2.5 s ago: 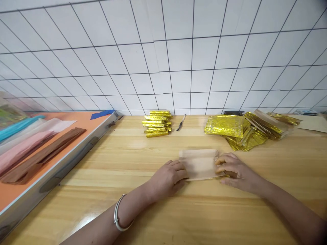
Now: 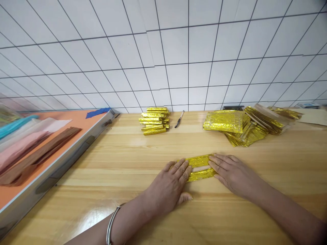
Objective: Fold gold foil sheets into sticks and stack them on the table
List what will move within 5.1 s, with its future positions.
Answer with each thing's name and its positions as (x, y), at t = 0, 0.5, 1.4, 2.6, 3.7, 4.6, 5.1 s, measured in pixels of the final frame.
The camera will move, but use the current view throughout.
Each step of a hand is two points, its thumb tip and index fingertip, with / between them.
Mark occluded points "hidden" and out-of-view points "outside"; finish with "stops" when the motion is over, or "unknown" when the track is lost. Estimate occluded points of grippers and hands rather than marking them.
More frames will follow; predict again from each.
gold foil sheet with paper backing: (199, 168) (200, 169) (195, 182) (192, 180) (190, 181) stops
left hand: (193, 197)/(194, 169) (189, 174)/(190, 171) (190, 205)/(193, 171) (186, 200)/(198, 181) (189, 193)/(191, 181) (183, 181)/(190, 185) (190, 181)/(192, 175)
right hand: (216, 174)/(208, 163) (217, 167)/(213, 157) (203, 204)/(199, 172) (209, 198)/(204, 197) (204, 202)/(195, 196) (199, 204)/(190, 188) (201, 202)/(193, 194)

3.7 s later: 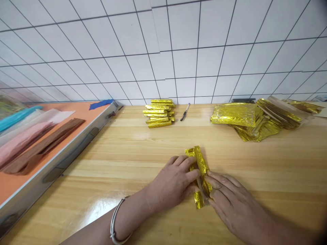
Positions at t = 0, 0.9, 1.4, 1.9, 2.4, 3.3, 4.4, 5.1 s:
left hand: (199, 188)/(201, 176) (193, 176)/(200, 180) (199, 176)/(201, 169) (202, 189)/(200, 170) (202, 189)/(202, 169) (205, 208)/(203, 171) (205, 200)/(194, 159) (202, 201)/(192, 161)
right hand: (216, 198)/(205, 191) (210, 200)/(199, 183) (213, 198)/(204, 190) (211, 201)/(203, 184) (214, 202)/(204, 189) (223, 209)/(209, 200) (201, 173)/(194, 154) (201, 174)/(195, 157)

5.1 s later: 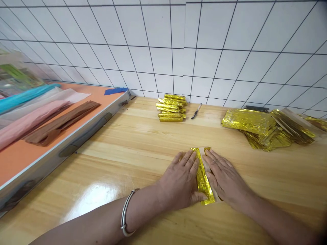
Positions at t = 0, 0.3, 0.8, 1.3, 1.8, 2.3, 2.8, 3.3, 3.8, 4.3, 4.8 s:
left hand: (210, 198)/(202, 160) (207, 199)/(201, 159) (208, 204)/(202, 159) (209, 203)/(203, 159) (209, 202)/(206, 160) (210, 203)/(208, 165) (211, 203)/(210, 162) (211, 204)/(212, 166) (210, 204)/(211, 167) (209, 205)/(212, 168) (208, 206)/(212, 169)
right hand: (209, 173)/(204, 156) (209, 173)/(204, 157) (213, 167)/(211, 151) (209, 170)/(207, 153) (210, 166)/(208, 151) (209, 166)/(208, 151) (210, 172)/(206, 156) (211, 170)/(207, 156) (211, 165)/(206, 150) (224, 201)/(217, 174) (229, 210)/(221, 189)

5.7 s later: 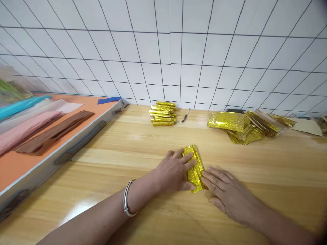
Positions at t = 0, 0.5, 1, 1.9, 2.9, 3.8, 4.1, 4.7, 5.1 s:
right hand: (211, 197)/(201, 179) (206, 176)/(197, 163) (204, 170)/(197, 159) (208, 186)/(198, 152) (219, 207)/(206, 189) (202, 170)/(196, 153) (212, 188)/(201, 170) (211, 203)/(198, 185) (211, 208)/(198, 186)

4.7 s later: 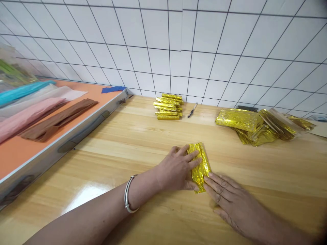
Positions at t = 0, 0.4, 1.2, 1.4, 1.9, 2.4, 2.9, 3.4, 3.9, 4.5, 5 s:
gold foil sheet with paper backing: (200, 167) (200, 167) (200, 167) (200, 167) (201, 168) (202, 168) (204, 159) (204, 158) (207, 158) (200, 146) (203, 153)
left hand: (200, 192)/(203, 160) (200, 192)/(203, 159) (194, 170)/(202, 160) (198, 166)/(201, 161) (199, 162)/(208, 157) (199, 172)/(210, 154) (210, 158)/(214, 147) (212, 159)/(213, 145) (224, 167)/(214, 145) (229, 180)/(221, 149) (235, 223)/(227, 175)

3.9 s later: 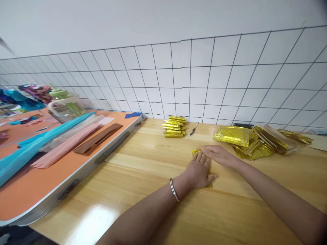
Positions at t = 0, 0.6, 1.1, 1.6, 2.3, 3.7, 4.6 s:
gold foil sheet with paper backing: (203, 169) (198, 160) (200, 165) (202, 168) (200, 169) (198, 169) (197, 167)
left hand: (218, 177)/(210, 158) (220, 187)/(215, 161) (223, 222)/(219, 183) (206, 182)/(213, 167) unknown
right hand: (204, 150)/(198, 150) (183, 147)/(182, 145) (185, 145)/(186, 146) (185, 145)/(186, 146) (186, 143)/(186, 144) (190, 157)/(187, 147) (196, 168)/(189, 155)

